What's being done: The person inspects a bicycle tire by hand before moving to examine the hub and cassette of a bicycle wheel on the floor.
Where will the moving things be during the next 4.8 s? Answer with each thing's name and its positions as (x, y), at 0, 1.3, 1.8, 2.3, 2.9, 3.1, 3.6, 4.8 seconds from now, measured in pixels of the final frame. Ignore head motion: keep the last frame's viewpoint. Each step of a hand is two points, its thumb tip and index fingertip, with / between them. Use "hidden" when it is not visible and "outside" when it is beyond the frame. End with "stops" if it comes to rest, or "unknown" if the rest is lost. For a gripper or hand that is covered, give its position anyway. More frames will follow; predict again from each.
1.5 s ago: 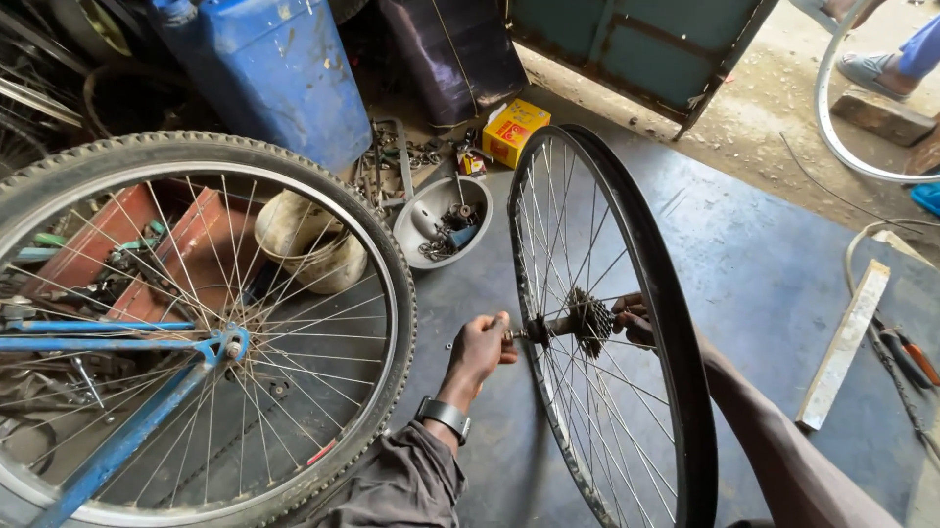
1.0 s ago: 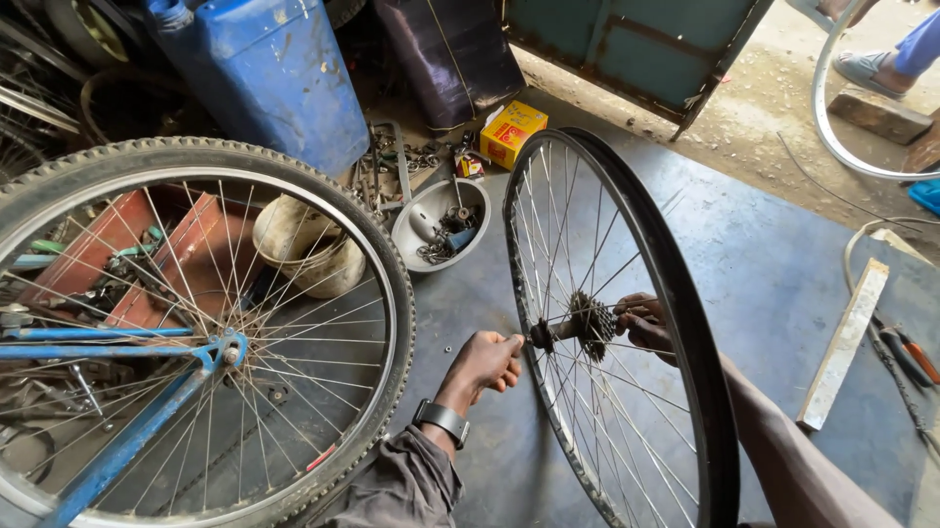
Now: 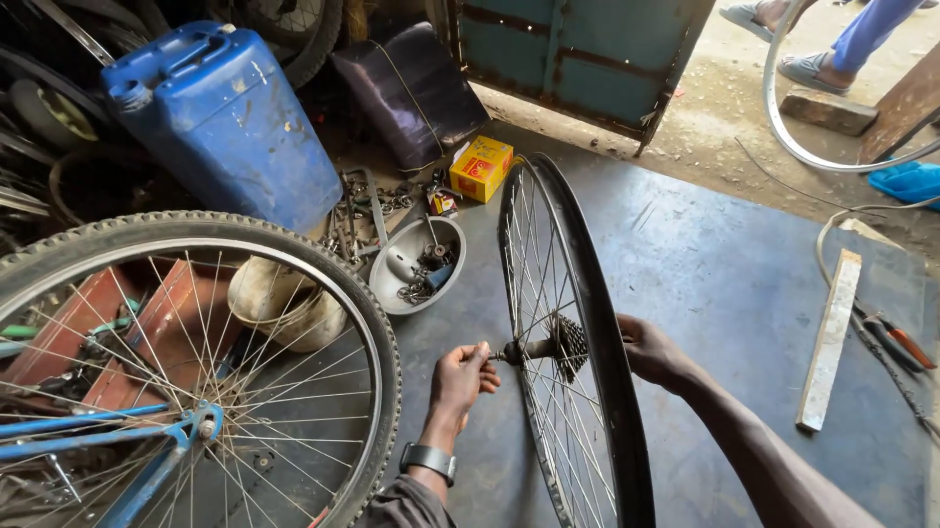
left hand: (487, 347)/(489, 350) (479, 330)/(482, 329) (475, 323)/(479, 334) (484, 335)/(492, 350) (486, 346)/(490, 355) (479, 332)/(486, 347) (484, 345)/(487, 350) (500, 331)/(500, 346)

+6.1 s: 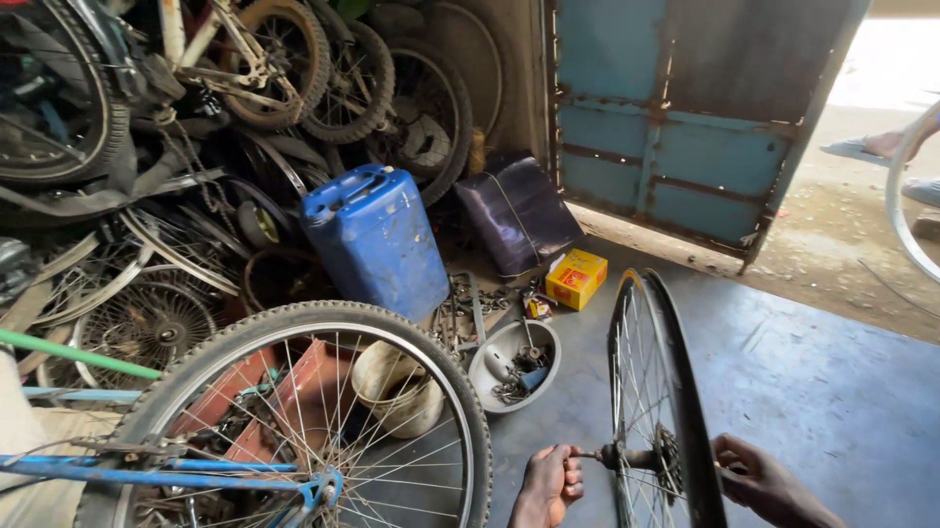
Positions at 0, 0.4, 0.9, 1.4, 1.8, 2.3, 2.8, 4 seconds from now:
black tireless bicycle wheel with cassette: (656, 452) (670, 453) (662, 446) (664, 450) (676, 465) (680, 464) (671, 463) (666, 461)
left hand: (568, 451)/(570, 452) (575, 453)/(594, 456) (576, 458)/(593, 463) (599, 445)/(600, 453) (600, 447)/(602, 475) (604, 453)/(606, 480) (602, 460)/(604, 479) (596, 453)/(601, 477)
right hand: (707, 467)/(701, 467) (711, 455)/(701, 453) (703, 469)/(696, 452) (712, 462)/(706, 459) (734, 478)/(723, 475) (722, 466)/(716, 479) (716, 470)/(711, 484) (710, 466)/(702, 479)

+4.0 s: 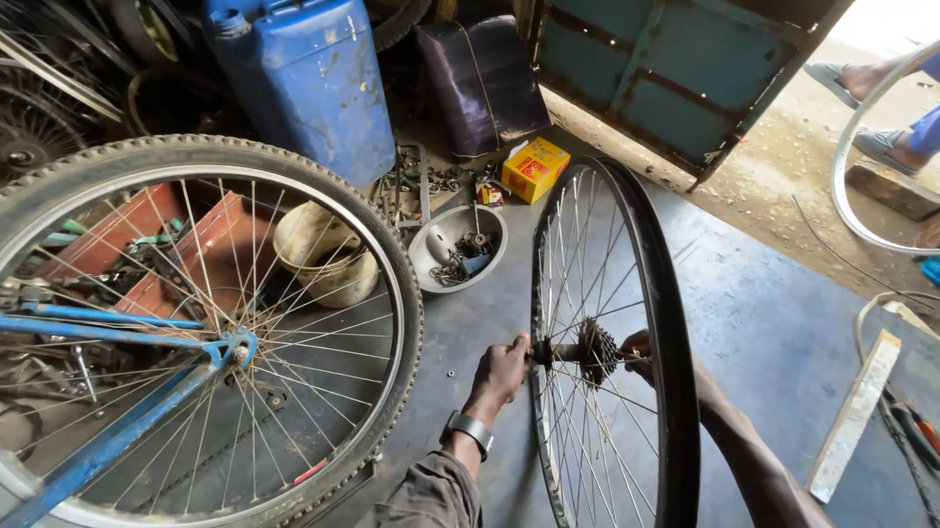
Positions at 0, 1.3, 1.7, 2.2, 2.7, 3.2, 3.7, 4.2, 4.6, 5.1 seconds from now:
black tireless bicycle wheel with cassette: (596, 352) (603, 354) (599, 351) (603, 352) (597, 353) (588, 354) (580, 341) (607, 353) (612, 361) (623, 360)
left hand: (531, 339)/(530, 361) (536, 347)/(534, 365) (540, 334)/(538, 358) (542, 340)/(542, 360) (542, 343)/(533, 367) (527, 340)/(526, 365) (532, 332)/(532, 337) (538, 330)/(538, 356) (551, 346)/(543, 370) (556, 338)/(553, 370)
right hand: (638, 361)/(625, 371) (644, 356)/(628, 364) (635, 362)/(629, 346) (637, 358)/(629, 343) (637, 361)/(628, 348) (631, 361)/(623, 352) (635, 357)/(626, 350) (637, 348)/(631, 352) (636, 353)/(631, 354) (643, 358)/(639, 356)

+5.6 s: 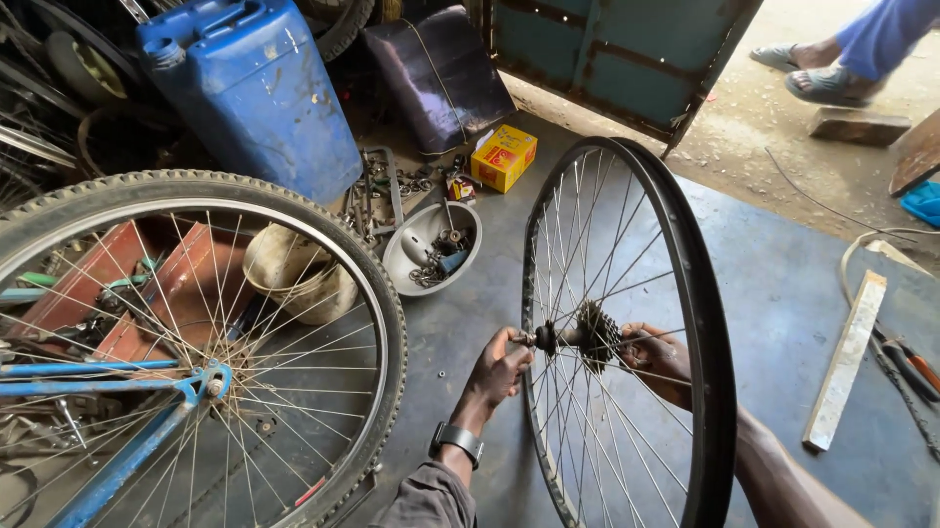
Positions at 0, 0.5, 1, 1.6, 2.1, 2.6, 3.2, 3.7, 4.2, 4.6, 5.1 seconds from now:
left hand: (529, 353)/(527, 351) (543, 348)/(535, 360) (531, 339)/(530, 375) (539, 345)/(530, 366) (539, 343)/(537, 358) (547, 338)/(542, 357) (543, 331)/(538, 361) (543, 339)/(530, 359) (532, 339)/(521, 362) (536, 337)/(525, 361) (530, 330)/(531, 354)
right hand: (625, 336)/(620, 335) (630, 359)/(625, 347) (653, 334)/(643, 339) (652, 340)/(638, 339) (630, 338)/(629, 340) (625, 356)/(624, 346) (644, 339)/(632, 339) (651, 333)/(635, 324) (632, 340)/(634, 341) (636, 341)/(627, 338) (621, 325)/(622, 331)

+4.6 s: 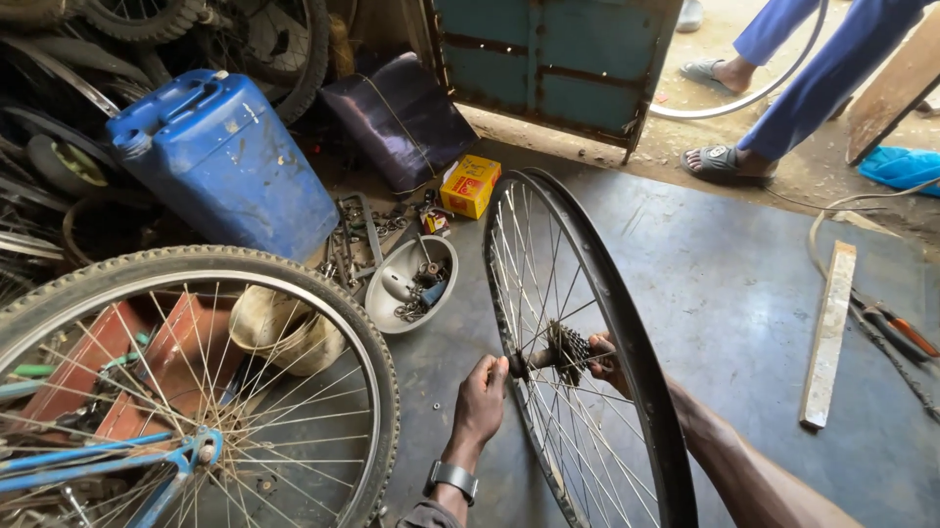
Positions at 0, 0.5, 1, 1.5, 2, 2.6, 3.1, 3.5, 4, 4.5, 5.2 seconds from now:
right hand: (603, 348)/(596, 346) (592, 334)/(594, 340) stops

